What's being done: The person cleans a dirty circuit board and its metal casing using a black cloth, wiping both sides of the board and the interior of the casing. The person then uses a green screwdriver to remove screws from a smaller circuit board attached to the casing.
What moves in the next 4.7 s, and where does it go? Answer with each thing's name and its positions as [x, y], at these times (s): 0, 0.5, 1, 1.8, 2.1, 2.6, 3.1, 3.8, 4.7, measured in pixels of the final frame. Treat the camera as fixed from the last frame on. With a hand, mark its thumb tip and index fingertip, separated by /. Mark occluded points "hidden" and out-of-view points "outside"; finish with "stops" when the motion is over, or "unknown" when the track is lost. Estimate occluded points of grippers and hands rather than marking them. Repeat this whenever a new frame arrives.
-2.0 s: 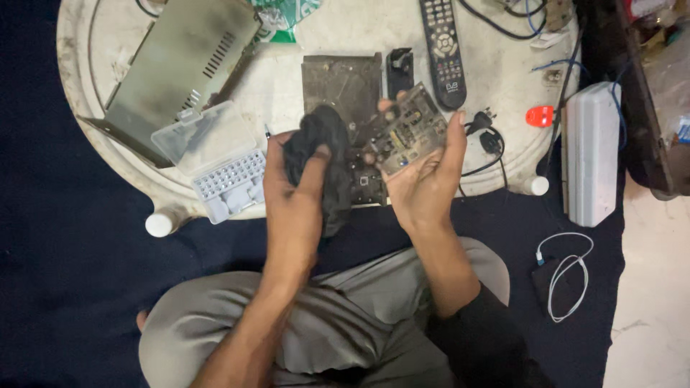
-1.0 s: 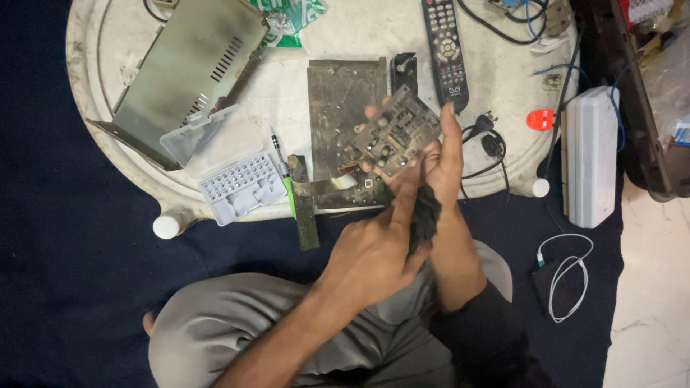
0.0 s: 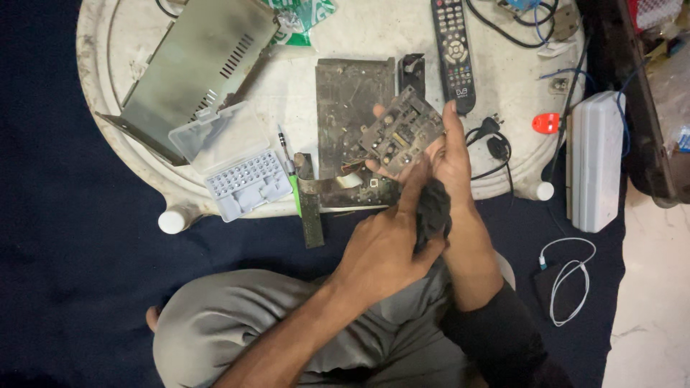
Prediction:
black cloth: [432, 210] [420, 189] [404, 185] [383, 160] [383, 169] [377, 170] [373, 151] [383, 147] [380, 179]
dusty brown circuit board: [401, 133] [404, 130] [408, 130] [396, 129] [400, 136] [416, 135] [414, 115] [402, 98] [364, 111]
left hand: [438, 239]/[411, 157] [419, 216]/[406, 153] [401, 203]/[419, 167] [387, 195]/[389, 152] [392, 203]/[390, 158] [380, 185]/[378, 147] [413, 187]/[353, 122] [411, 168]/[364, 126] [344, 146]/[328, 117]
right hand: [456, 105]/[396, 105] [455, 109]/[392, 111] [456, 113]/[401, 104] [424, 121]/[371, 118] [441, 122]/[391, 114] [456, 113]/[407, 106] [417, 121]/[394, 109] [426, 116]/[392, 114] [385, 144]/[365, 121]

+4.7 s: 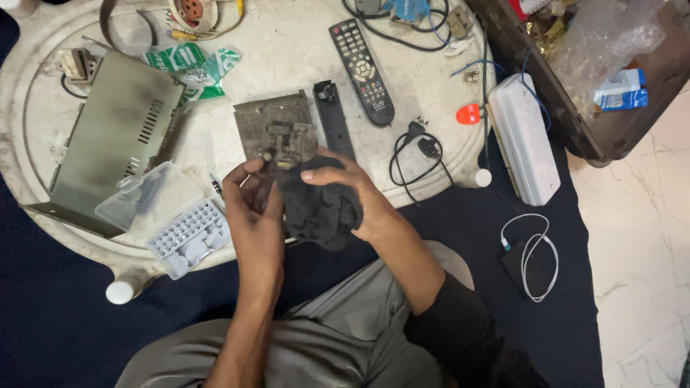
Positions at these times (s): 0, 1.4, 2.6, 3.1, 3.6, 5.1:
black cloth: [320, 207] [308, 173] [351, 160] [348, 169] [431, 132] [411, 100]
dusty brown circuit board: [287, 149] [272, 157] [290, 152] [292, 151] [295, 151] [296, 144]
left hand: [279, 186]/[257, 163] [275, 182]/[260, 173] [284, 176]/[267, 155] [286, 177]/[268, 156] [290, 174]/[274, 153] [267, 166]/[268, 147]
right hand: [312, 175]/[292, 156] [291, 196]/[292, 142] [336, 176]/[342, 130] [345, 173]/[340, 143] [417, 135]/[440, 107] [321, 156]/[317, 145]

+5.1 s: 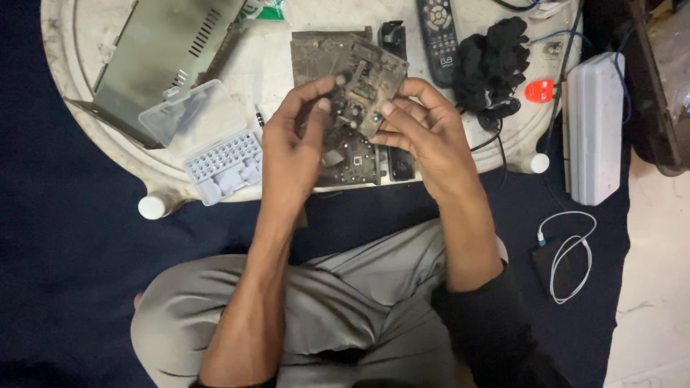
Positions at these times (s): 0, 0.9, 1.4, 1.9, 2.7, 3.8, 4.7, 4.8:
dusty brown circuit board: [364, 86] [389, 113] [384, 98] [383, 91] [315, 64] [362, 68] [296, 55] [289, 53]
dirty metal casing base: [329, 92] [329, 92] [329, 92] [329, 92] [329, 92] [329, 92] [343, 104] [344, 104]
left hand: [327, 104]/[331, 82] [313, 162]/[306, 127] [346, 139]/[324, 91] [376, 135]/[346, 82] [346, 90]/[302, 81] [377, 114]/[330, 62] [325, 80]/[305, 71] [322, 76]/[306, 70]
right hand: [390, 106]/[386, 93] [401, 117]/[408, 112] [401, 109]/[407, 99] [399, 107]/[404, 97] [372, 106]/[377, 87] [395, 82]/[386, 69] [372, 113]/[377, 90] [375, 112]/[382, 89]

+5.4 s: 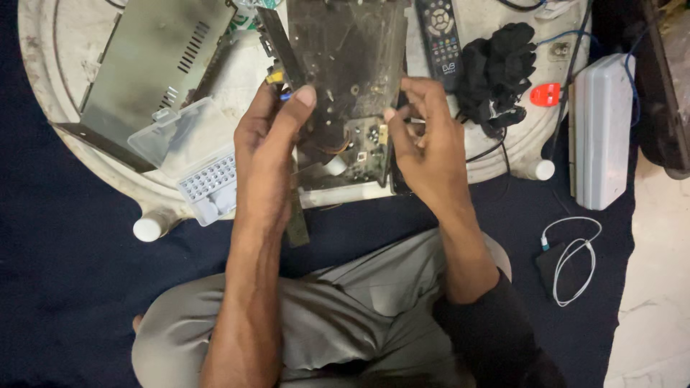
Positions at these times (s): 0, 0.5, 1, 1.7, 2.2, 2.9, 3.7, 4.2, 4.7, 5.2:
dusty brown circuit board: [278, 56] [283, 59] [278, 58] [288, 59] [288, 64] [284, 67] [257, 77] [283, 81] [303, 81] [328, 70]
dirty metal casing base: [345, 88] [341, 93] [343, 93] [348, 91] [350, 93] [349, 93] [378, 90] [383, 91] [379, 87] [369, 97]
narrow green circuit board with ribbon cable: [296, 221] [296, 221] [296, 221] [296, 221] [296, 221] [296, 221] hidden hidden hidden [223, 227]
left hand: [306, 98]/[312, 77] [304, 93]/[309, 84] [303, 93]/[301, 76] [314, 100]/[301, 72] [320, 102]/[300, 77] [310, 98]/[303, 84] [242, 118]/[283, 93] [279, 147]/[303, 111] [328, 153]/[294, 71] [327, 126]/[287, 70]
right hand: [385, 115]/[400, 82] [377, 128]/[398, 83] [374, 137]/[397, 69] [377, 150]/[403, 80] [379, 146]/[401, 82] [378, 136]/[396, 74] [426, 143]/[451, 66] [432, 148]/[461, 65] [422, 144]/[458, 59] [416, 142]/[427, 77]

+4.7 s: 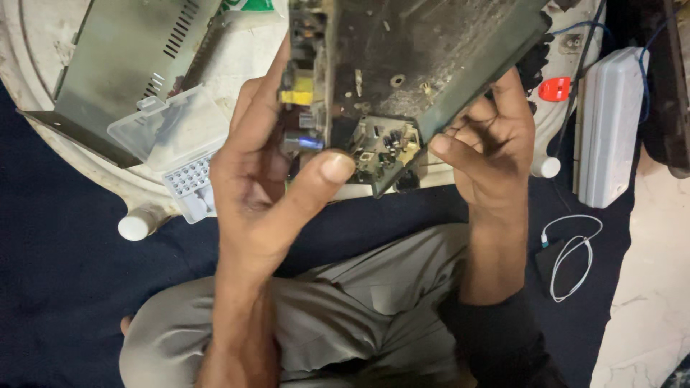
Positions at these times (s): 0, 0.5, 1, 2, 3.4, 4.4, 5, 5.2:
dusty brown circuit board: [313, 70] [339, 56] [379, 65] [385, 69] [395, 79] [386, 81] [378, 66] [374, 69]
dirty metal casing base: [394, 75] [384, 87] [374, 120] [350, 107] [354, 109] [349, 105] [363, 84] [361, 80]
narrow green circuit board with ribbon cable: hidden [216, 226] [217, 230] [219, 209] hidden [221, 202] [225, 190] [222, 193]
left hand: [342, 157]/[301, 56] [336, 119]/[292, 53] [354, 124]/[335, 51] [344, 145]/[328, 126] [336, 146]/[329, 126] [340, 142]/[329, 131] [380, 160]/[300, 84] [372, 142]/[271, 63]
right hand: [434, 139]/[478, 45] [428, 137]/[444, 65] [423, 124]/[426, 59] [416, 126]/[427, 64] [420, 127]/[447, 52] [402, 142]/[443, 62] [402, 134]/[448, 62] [393, 139]/[432, 74]

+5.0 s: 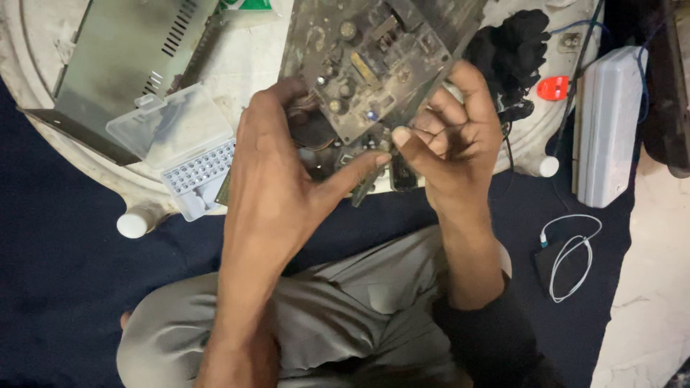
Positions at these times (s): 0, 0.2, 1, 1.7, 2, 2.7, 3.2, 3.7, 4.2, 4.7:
dusty brown circuit board: [375, 69] [371, 72] [330, 75] [321, 59] [343, 74] [366, 73] [382, 81] [420, 105] [416, 102] [417, 92]
dirty metal casing base: [361, 86] [358, 83] [379, 78] [369, 95] [381, 91] [366, 85] [363, 76] [396, 85] [393, 87] [388, 92]
narrow green circuit board with ribbon cable: [224, 191] [222, 195] [220, 187] [220, 182] [218, 180] [224, 173] [223, 171] [240, 163] [237, 164] [233, 166]
left hand: [378, 161]/[299, 87] [370, 143]/[270, 66] [347, 136]/[301, 70] [323, 117]/[329, 83] [371, 128]/[295, 70] [384, 125]/[293, 58] [385, 128]/[321, 78] [393, 138]/[376, 92] [393, 142]/[365, 98] [396, 134]/[376, 85]
right hand: [399, 135]/[444, 65] [391, 141]/[429, 76] [388, 153]/[505, 63] [394, 154]/[410, 90] [393, 153]/[408, 84] [396, 127]/[471, 62] [401, 135]/[466, 63] [407, 138]/[486, 57] [392, 124]/[474, 52] [408, 120]/[447, 89]

